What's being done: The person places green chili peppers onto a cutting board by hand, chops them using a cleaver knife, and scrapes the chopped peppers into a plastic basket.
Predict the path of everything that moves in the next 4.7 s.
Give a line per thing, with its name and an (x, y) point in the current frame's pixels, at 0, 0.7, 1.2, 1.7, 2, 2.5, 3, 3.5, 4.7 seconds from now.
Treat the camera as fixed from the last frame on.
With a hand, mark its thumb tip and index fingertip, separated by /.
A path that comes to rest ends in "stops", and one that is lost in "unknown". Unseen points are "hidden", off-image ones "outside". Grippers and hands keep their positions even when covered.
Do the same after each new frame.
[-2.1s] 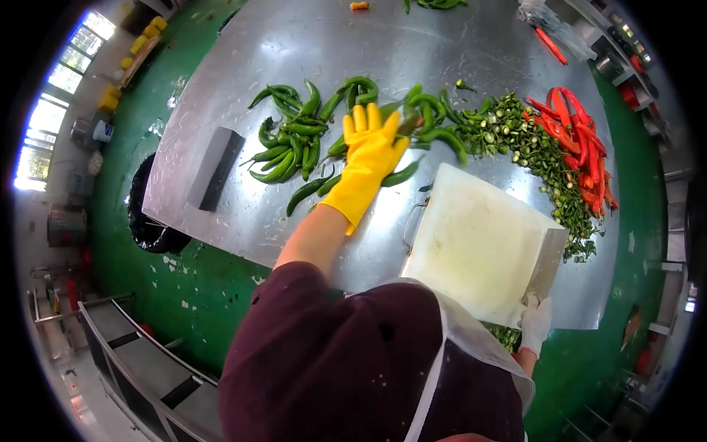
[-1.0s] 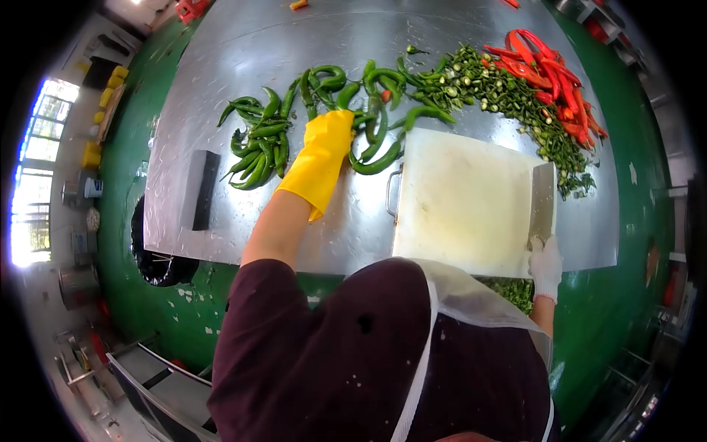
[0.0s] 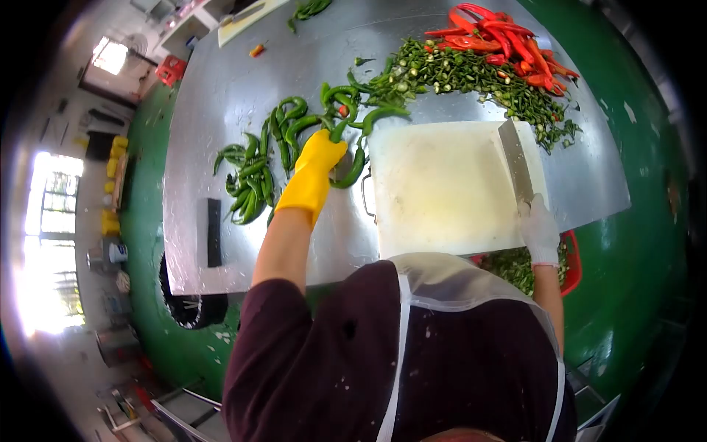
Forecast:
pair of green chili peppers: (337, 130) (423, 178) (422, 189) (439, 166) (434, 180) stops
pair of green chili peppers: hidden hidden (271, 134) (271, 134) (271, 134) (271, 134) (271, 134) (271, 134) (286, 124)
left hand: (346, 142)/(335, 140) (400, 188)/(381, 157) (417, 187)/(430, 175) (441, 173)/(437, 154) (341, 115)/(341, 104) (267, 121)/(265, 123) (208, 151)/(214, 153) (195, 252)/(188, 247) (274, 135)/(279, 135)

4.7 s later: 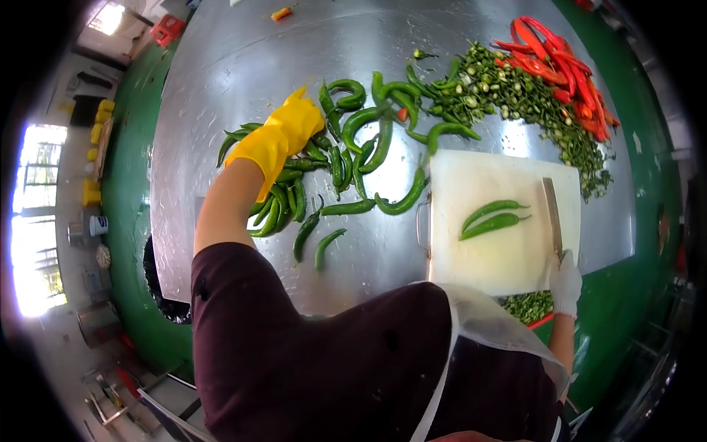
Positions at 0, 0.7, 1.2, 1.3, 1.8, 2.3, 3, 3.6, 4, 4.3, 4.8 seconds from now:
steel cleaver knife: (552, 217) (552, 213) (551, 213) (549, 211) (560, 219) (553, 184) (544, 169) (566, 210) (543, 243) (548, 241) (537, 228)
pair of green chili peppers: (490, 219) (490, 219) (490, 219) (490, 219) (490, 219) (490, 219) (490, 219) (516, 224) (516, 226) (515, 225) (513, 232)
pair of green chili peppers: (323, 116) (266, 84) (348, 101) (432, 112) (520, 188) (523, 191) (525, 186) (504, 186) stops
left hand: (306, 128)/(312, 128) (243, 97)/(241, 91) (322, 123)/(330, 90) (413, 138)/(422, 100) (512, 203)/(511, 176) (515, 204)/(513, 181) (516, 196)/(512, 181) (510, 233)/(527, 216) (519, 239)/(526, 222) (517, 239)/(523, 222) (513, 247)/(522, 225)
right hand: (554, 257)/(562, 259) (555, 255)/(562, 253) (553, 253)/(560, 251) (553, 254)/(559, 252) (558, 261)/(562, 258) (555, 226)/(557, 223) (555, 208)/(552, 207) (567, 253)/(570, 248) (547, 289)/(551, 287) (551, 292)/(555, 289) (553, 262)/(551, 261)

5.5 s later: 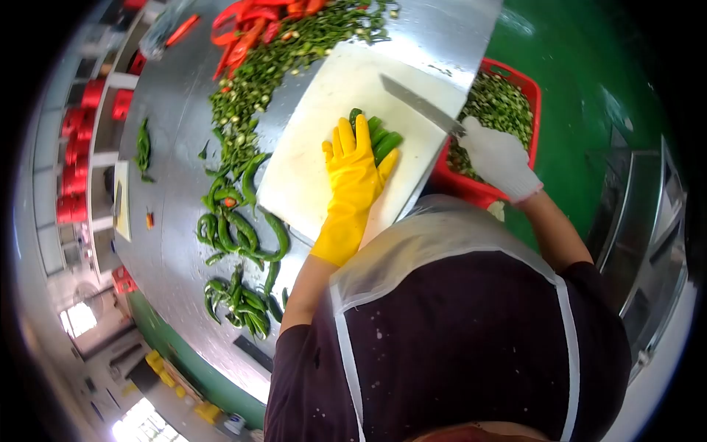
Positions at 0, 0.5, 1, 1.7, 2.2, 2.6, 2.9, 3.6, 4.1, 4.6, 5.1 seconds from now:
steel cleaver knife: (420, 104) (446, 124) (440, 144) (415, 122) (413, 125) (410, 130) (398, 146) (374, 151) (392, 88) (349, 125) (350, 134)
pair of green chili peppers: (383, 144) (404, 144) (410, 147) (409, 147) (411, 149) (407, 151) (405, 149) (394, 142) (387, 138) (361, 147) (361, 146)
pair of green chili peppers: (363, 124) (387, 127) (395, 129) (394, 127) (390, 132) (386, 134) (383, 133) (372, 126) (366, 124) (343, 141) (336, 143)
left hand: (390, 152)/(362, 118) (391, 144)/(383, 127) (397, 145)/(393, 129) (390, 143)/(392, 131) (400, 148)/(373, 116) (393, 150)/(367, 119) (390, 148)/(361, 118) (397, 155)/(351, 114) (392, 151)/(348, 115) (368, 156)/(333, 132) (355, 161)/(350, 151)
right hand: (465, 142)/(471, 134) (463, 162)/(459, 159) (450, 182)/(446, 183) (433, 158)/(429, 158) (438, 157)/(431, 159) (431, 165)/(423, 168) (422, 179)/(417, 179) (392, 186)/(397, 167) (429, 123)/(443, 117) (411, 128)/(409, 122) (419, 131)/(414, 126)

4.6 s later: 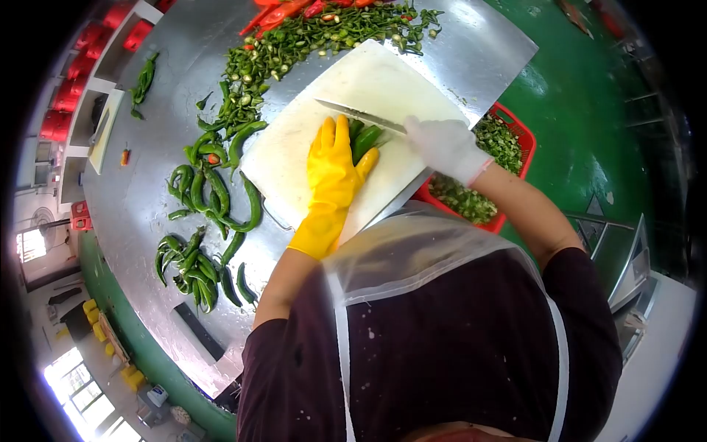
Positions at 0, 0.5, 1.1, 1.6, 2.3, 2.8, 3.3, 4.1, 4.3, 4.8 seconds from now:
steel cleaver knife: (362, 117) (361, 125) (359, 129) (345, 114) (340, 116) (316, 143) (322, 151) (323, 146) (352, 82) (303, 103)
pair of green chili peppers: (368, 140) (368, 140) (365, 142) (366, 145) (357, 151) (352, 152) (344, 169) hidden hidden hidden
pair of green chili peppers: (353, 129) (346, 129) (344, 134) (341, 137) (332, 143) (325, 144) (330, 164) hidden hidden hidden
left hand: (371, 152)/(345, 118) (357, 153)/(355, 141) (354, 153)/(353, 148) (355, 157)/(351, 149) (347, 161)/(347, 159) (344, 161)/(344, 164) (316, 178)/(311, 171) (320, 194)/(281, 182) (353, 188)/(302, 160) (350, 144)/(285, 116)
right hand: (420, 138)/(419, 132) (428, 142)/(424, 136) (425, 149)/(424, 141) (404, 134)/(408, 127) (392, 141)/(398, 134) (373, 155)/(378, 151) (381, 167)/(384, 158) (372, 165)/(378, 158) (401, 106)/(412, 99) (353, 82)/(352, 79)

